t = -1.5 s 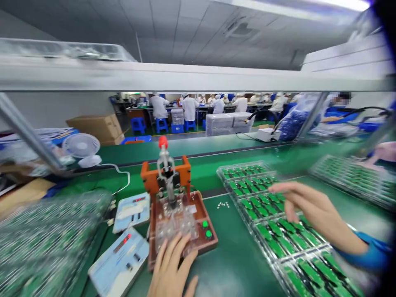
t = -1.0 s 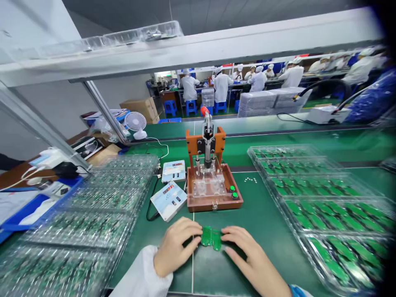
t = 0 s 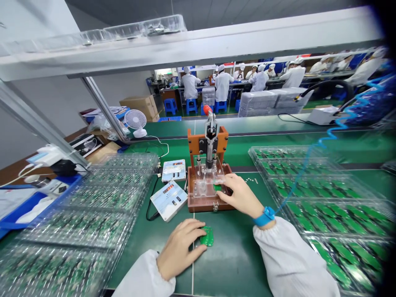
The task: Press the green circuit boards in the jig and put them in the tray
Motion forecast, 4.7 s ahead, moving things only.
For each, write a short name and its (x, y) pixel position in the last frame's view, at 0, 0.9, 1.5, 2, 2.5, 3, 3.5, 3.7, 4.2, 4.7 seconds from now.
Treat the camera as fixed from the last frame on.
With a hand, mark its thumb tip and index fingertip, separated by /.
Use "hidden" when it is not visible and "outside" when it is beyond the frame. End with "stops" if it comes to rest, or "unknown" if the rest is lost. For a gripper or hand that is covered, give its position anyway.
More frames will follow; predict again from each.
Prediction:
green circuit board: (206, 236) (203, 188) stops
red-handled jig lever: (207, 110) (207, 110) (207, 110) (209, 104) (211, 154) (214, 158) stops
left hand: (203, 245)/(206, 237) (203, 192)/(205, 188) (188, 187)/(190, 179) (177, 181)/(179, 174) (179, 181)/(180, 175) (173, 182)/(173, 174) (180, 203)/(178, 175) (180, 203)/(178, 175) (176, 206)/(173, 176) (175, 206)/(175, 176)
right hand: (220, 191)/(215, 185) (218, 192)/(214, 189) (226, 124)/(225, 119) (209, 92)/(201, 90) (216, 167)/(206, 156) (215, 174)/(211, 159) stops

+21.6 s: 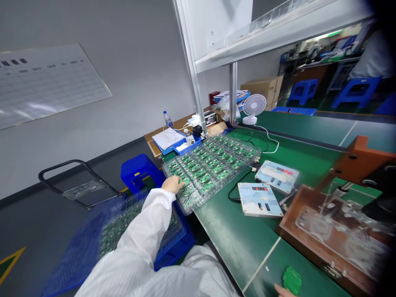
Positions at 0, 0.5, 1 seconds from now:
green circuit board: (180, 183) (180, 183) (248, 223)
left hand: (183, 183)/(181, 185) (183, 184)/(182, 181) (240, 220)/(244, 219)

